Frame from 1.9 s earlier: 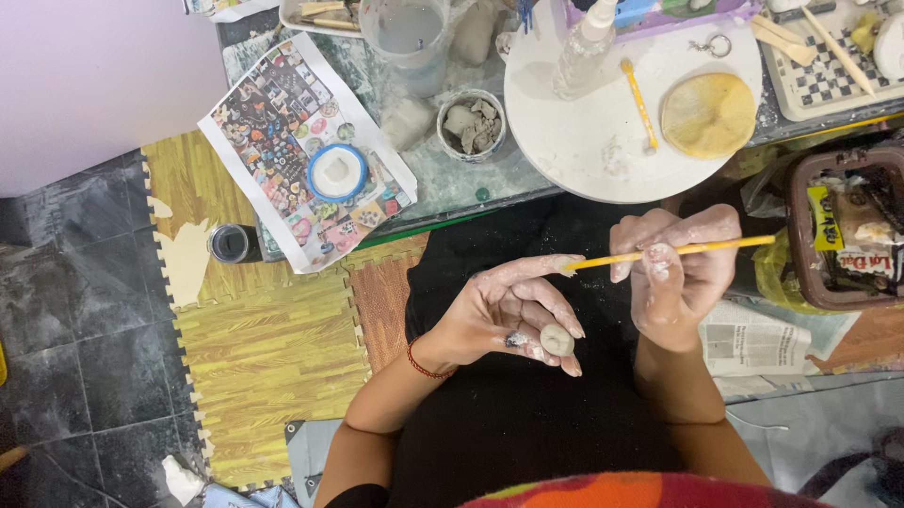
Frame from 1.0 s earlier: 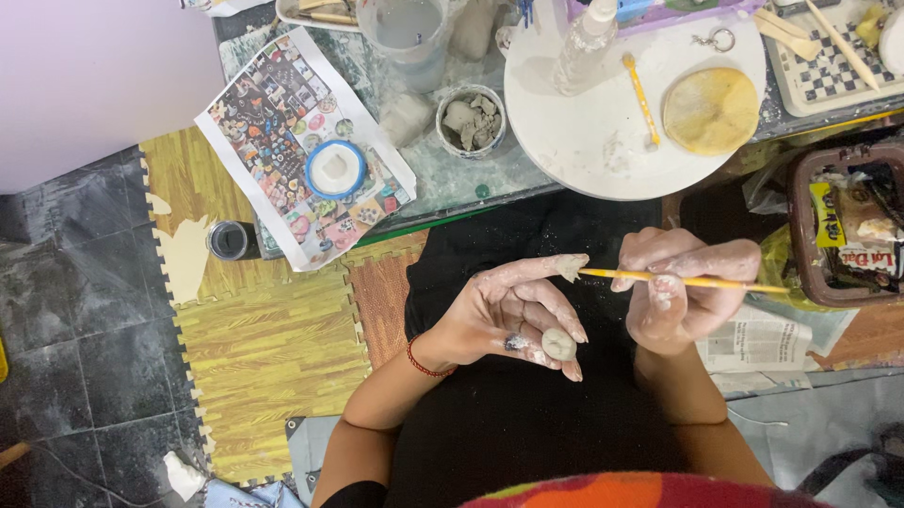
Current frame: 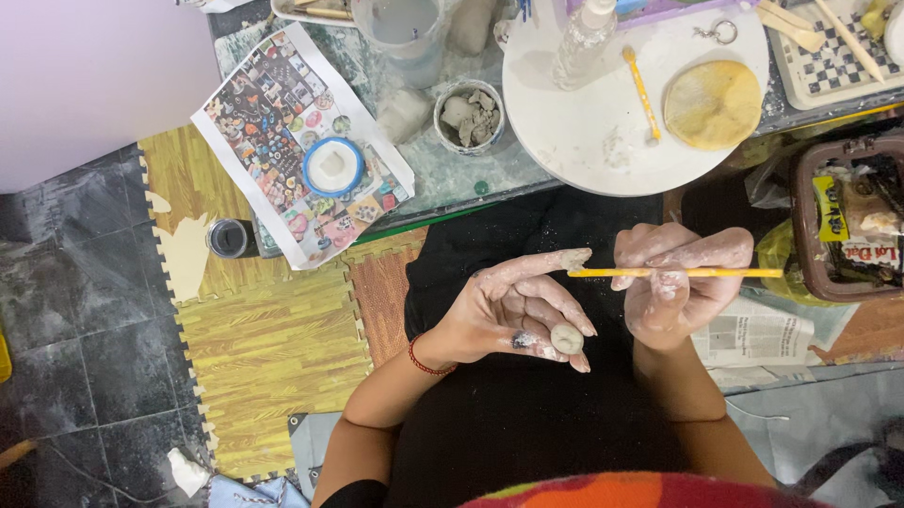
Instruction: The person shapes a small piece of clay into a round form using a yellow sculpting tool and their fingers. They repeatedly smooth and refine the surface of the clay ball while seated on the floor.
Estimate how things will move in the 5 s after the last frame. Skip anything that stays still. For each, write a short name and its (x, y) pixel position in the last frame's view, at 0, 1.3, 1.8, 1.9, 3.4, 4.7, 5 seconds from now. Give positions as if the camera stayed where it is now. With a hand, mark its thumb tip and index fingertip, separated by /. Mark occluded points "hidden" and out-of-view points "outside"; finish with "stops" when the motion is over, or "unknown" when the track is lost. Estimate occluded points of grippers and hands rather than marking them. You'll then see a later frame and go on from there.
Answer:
small grey clay ball: (566, 337) (566, 336) (580, 334) (571, 337) (565, 331) (582, 315) (586, 317)
long yellow sculpting tool: (675, 272) (688, 268) (680, 258) (680, 259) (651, 300) (632, 295) (647, 275)
left hand: (547, 348)/(580, 254) (546, 342)/(578, 253) (557, 343)/(581, 252) (553, 349)/(580, 261) (547, 339)/(587, 245) (565, 328)/(576, 227) (564, 328)/(579, 232)
right hand: (663, 274)/(681, 259) (678, 262)/(705, 247) (656, 248)/(682, 243) (657, 250)/(681, 243) (629, 295)/(658, 281) (612, 294)/(635, 282) (639, 270)/(668, 258)

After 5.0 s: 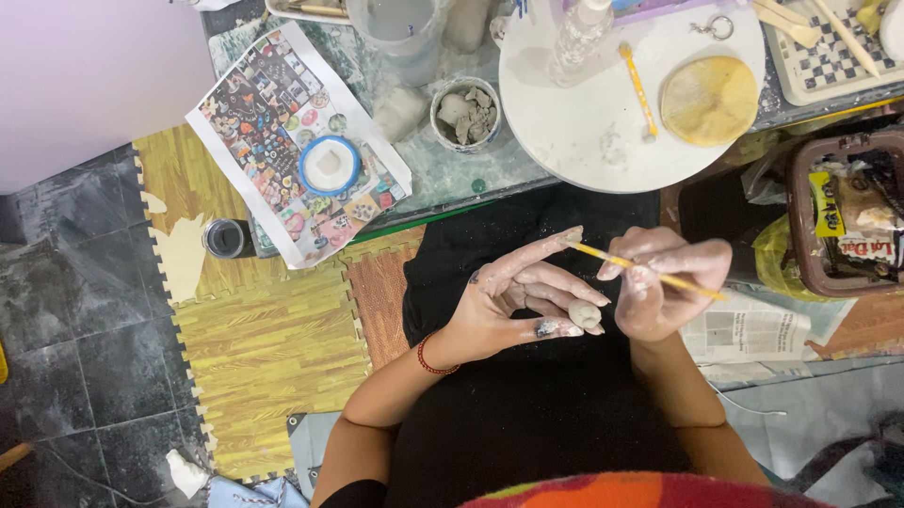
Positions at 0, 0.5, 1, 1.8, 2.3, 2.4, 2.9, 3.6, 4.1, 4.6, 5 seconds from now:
small grey clay ball: (585, 315) (587, 319) (593, 311) (587, 316) (580, 322) (580, 322) (579, 320) (555, 263) (547, 267) (552, 272) (542, 273)
long yellow sculpting tool: (646, 271) (654, 252) (642, 280) (647, 249) (658, 271) (657, 272) (649, 273) (644, 298) (635, 313) (632, 300) (631, 315)
left hand: (563, 325)/(578, 228) (566, 331)/(584, 234) (572, 322)/(578, 216) (567, 327)/(578, 224) (562, 329)/(577, 234) (562, 328)/(580, 233) (556, 330)/(575, 219) (547, 281)/(520, 189) (551, 290)/(489, 193) (554, 294)/(486, 197) (545, 292)/(472, 206)
right hand: (638, 266)/(667, 254) (639, 247)/(665, 239) (624, 272)/(665, 265) (639, 248)/(658, 243) (647, 266)/(683, 256) (646, 265)/(681, 256) (641, 270)/(671, 259) (641, 296)/(666, 282) (623, 313)/(641, 299) (627, 297)/(655, 283) (624, 314)/(652, 297)

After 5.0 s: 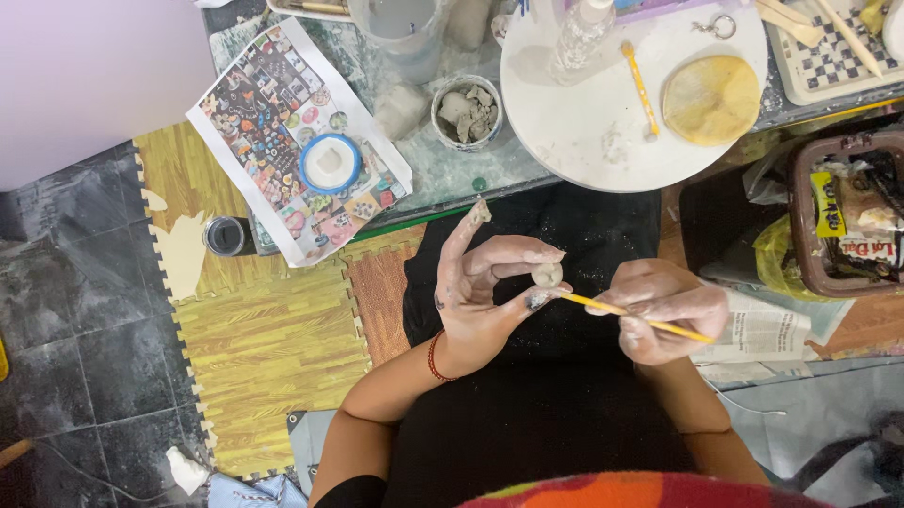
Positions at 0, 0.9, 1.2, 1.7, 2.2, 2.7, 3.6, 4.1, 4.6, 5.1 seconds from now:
small grey clay ball: (547, 274) (551, 275) (556, 272) (559, 271) (567, 271) stops
long yellow sculpting tool: (634, 316) (632, 303) (640, 300) (645, 296) (645, 296) (648, 305) (646, 303) (648, 310) (640, 310) (637, 313)
left hand: (549, 292)/(477, 205) (555, 292)/(485, 202) (560, 294)/(497, 194) (552, 291)/(511, 197) (556, 293)/(526, 210) (563, 298)/(524, 207) (564, 297)/(520, 213) (568, 304)/(525, 225) stops
right hand: (627, 315)/(655, 299) (629, 302)/(658, 288) (638, 295)/(667, 284) (639, 292)/(665, 282) (637, 291)/(662, 281) (637, 297)/(663, 289) (632, 300)/(654, 294) (633, 311)/(659, 300) (623, 309)/(647, 301) (614, 305)/(644, 301)

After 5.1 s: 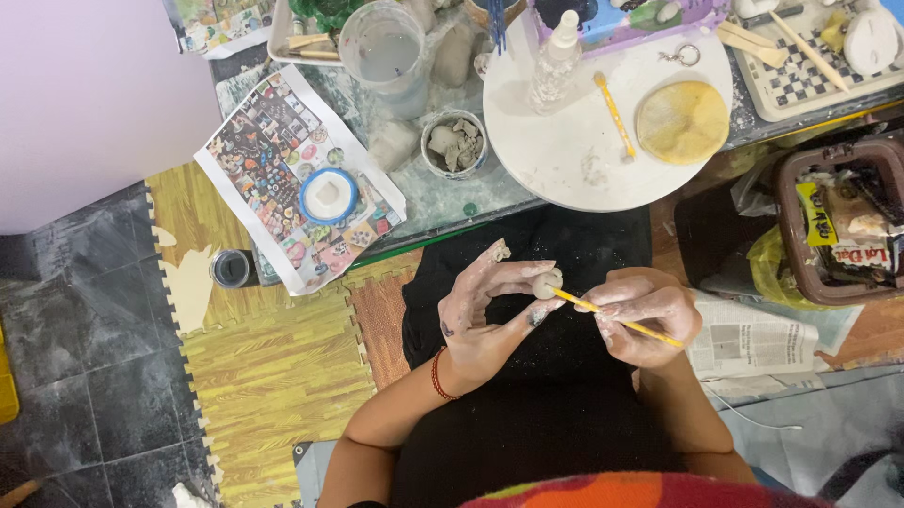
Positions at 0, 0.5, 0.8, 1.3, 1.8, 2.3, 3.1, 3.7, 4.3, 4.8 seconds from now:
long yellow sculpting tool: (617, 317) (626, 305) (632, 296) (630, 308) (625, 301) (605, 327) (606, 341) (605, 336) (624, 341) (624, 332)
left hand: (549, 308)/(501, 241) (548, 308)/(498, 238) (545, 306)/(487, 242) (549, 305)/(498, 235) (549, 301)/(498, 231) (545, 298)/(498, 224) (541, 295)/(496, 226) (541, 290)/(496, 226) (543, 294)/(500, 238) (546, 296)/(504, 247)
right hand: (596, 312)/(623, 306) (619, 302)/(640, 292) (629, 288)/(648, 281) (624, 304)/(646, 293) (617, 295)/(639, 288) (586, 317)/(610, 311) (586, 323)/(611, 325) (587, 324)/(612, 318) (612, 328)/(634, 319) (610, 319)/(631, 311)

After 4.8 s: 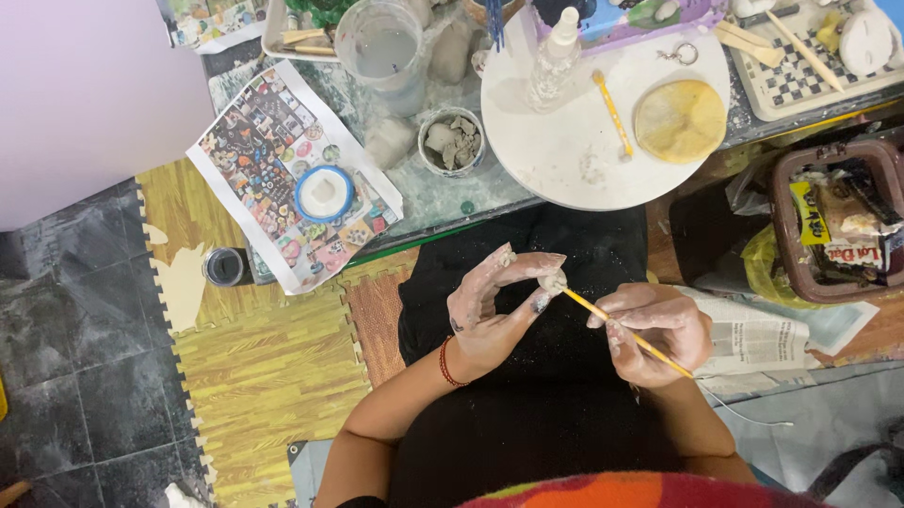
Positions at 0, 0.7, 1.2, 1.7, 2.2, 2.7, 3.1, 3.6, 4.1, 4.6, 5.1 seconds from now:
long yellow sculpting tool: (627, 332) (621, 337) (615, 337) (627, 341) (622, 337) (604, 342) (608, 333) (600, 332) (608, 336) (603, 337) (598, 329)
left hand: (549, 295)/(507, 246) (544, 299)/(499, 239) (543, 297)/(498, 248) (540, 297)/(492, 243) (547, 300)/(501, 238) (550, 295)/(501, 224) (551, 295)/(492, 217) (550, 293)/(488, 219) (553, 291)/(491, 217) (552, 293)/(482, 225) (549, 288)/(488, 224)
right hand: (613, 318)/(634, 311) (611, 327)/(627, 316) (593, 322)/(616, 310) (613, 331)/(632, 322) (605, 327)/(631, 316) (585, 340)/(611, 329) (594, 326)/(609, 323) (582, 319)/(604, 319) (592, 323)/(612, 319) (583, 317)/(604, 321) (578, 308)/(603, 314)

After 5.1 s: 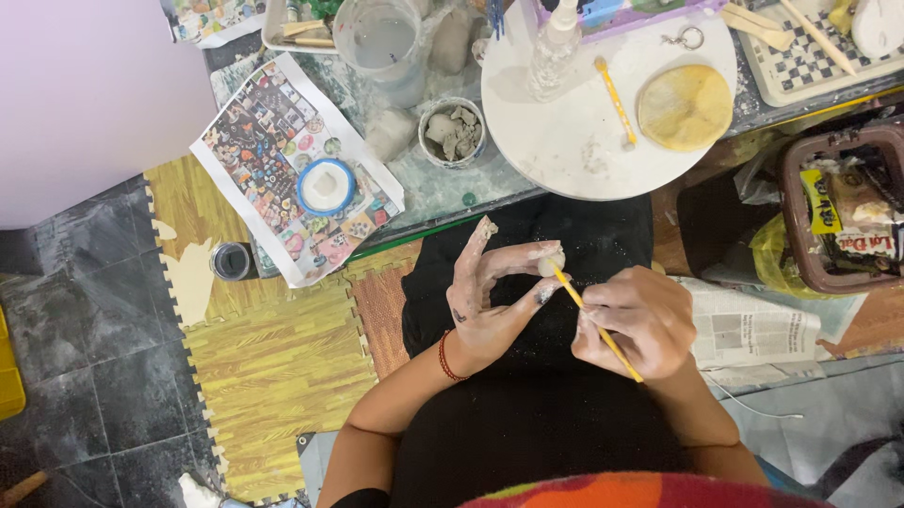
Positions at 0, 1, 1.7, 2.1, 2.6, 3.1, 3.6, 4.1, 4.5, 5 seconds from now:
long yellow sculpting tool: (597, 325) (608, 333) (595, 321) (598, 334) (596, 322) (598, 320) (604, 330) (610, 334) (608, 326) (662, 293)
left hand: (548, 283)/(485, 218) (546, 281)/(481, 214) (543, 282)/(476, 211) (544, 281)/(476, 203) (539, 280)/(484, 202) (536, 282)/(499, 199) (535, 277)/(506, 201) (540, 279)/(516, 199) (540, 280)/(527, 208) (553, 297)/(521, 235)
right hand: (578, 303)/(603, 309) (591, 317)/(615, 313) (581, 308)/(607, 306) (580, 319)/(605, 317) (581, 307)/(607, 305) (585, 311)/(614, 308) (589, 319)/(618, 313) (594, 321)/(620, 317) (589, 316)/(621, 316) (654, 333)/(639, 283)

